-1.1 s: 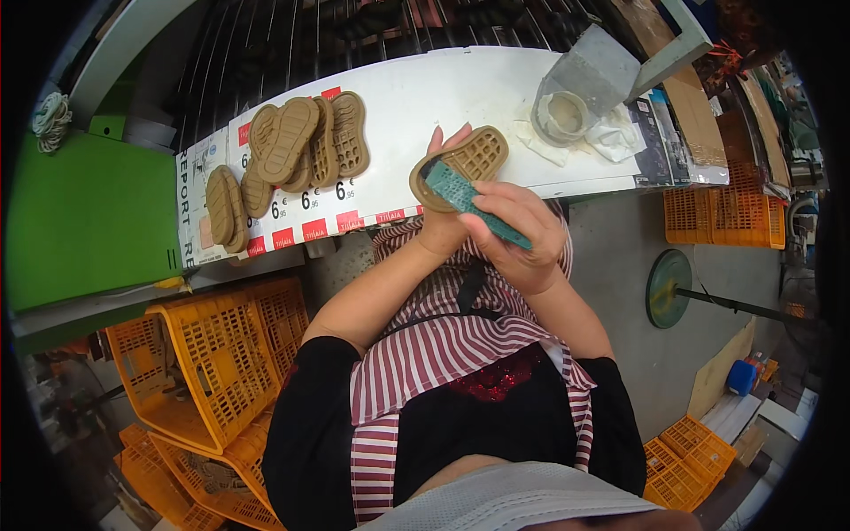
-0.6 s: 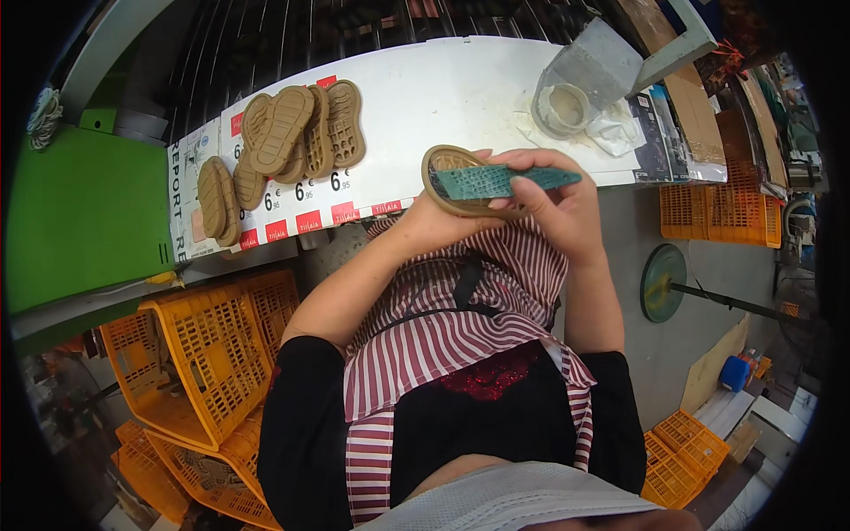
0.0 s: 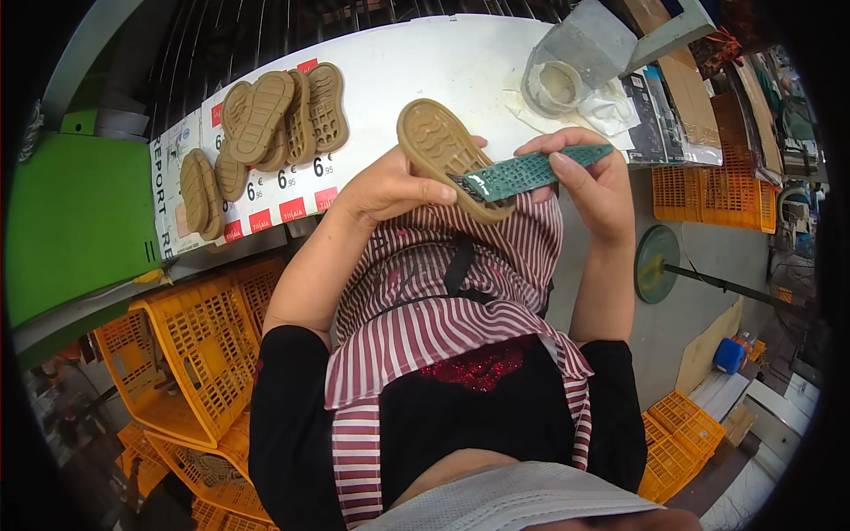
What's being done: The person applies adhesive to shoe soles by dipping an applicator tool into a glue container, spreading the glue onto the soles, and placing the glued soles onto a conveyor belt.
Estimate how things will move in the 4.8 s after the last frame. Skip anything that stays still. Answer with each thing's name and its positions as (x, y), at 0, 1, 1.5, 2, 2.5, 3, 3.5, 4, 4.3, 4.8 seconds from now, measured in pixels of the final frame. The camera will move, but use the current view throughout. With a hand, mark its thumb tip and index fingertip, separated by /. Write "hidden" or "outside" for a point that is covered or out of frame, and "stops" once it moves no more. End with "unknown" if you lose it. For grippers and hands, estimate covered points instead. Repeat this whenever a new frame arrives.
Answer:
tan rubber shoe sole: (452, 159) (457, 170) (462, 145) (431, 108) (426, 110) (429, 87) (435, 90) (444, 89) stops
green glue brush: (531, 173) (528, 147) (513, 142) (601, 107) (606, 104) stops
left hand: (456, 195)/(478, 139) (419, 150)/(473, 163) (431, 122)/(477, 125) (412, 100)/(463, 98) (410, 106)/(459, 99) (414, 72)/(462, 72) (445, 127)/(429, 102) (472, 202)/(482, 215) stops
right hand: (556, 158)/(542, 147) (546, 132)/(528, 125) (532, 152)/(526, 130) (648, 119)/(636, 105) (649, 125)/(631, 119) (567, 186)/(549, 197) (473, 204)/(460, 208) (501, 183)/(484, 181) (508, 186)/(494, 185) (498, 191)/(487, 188)

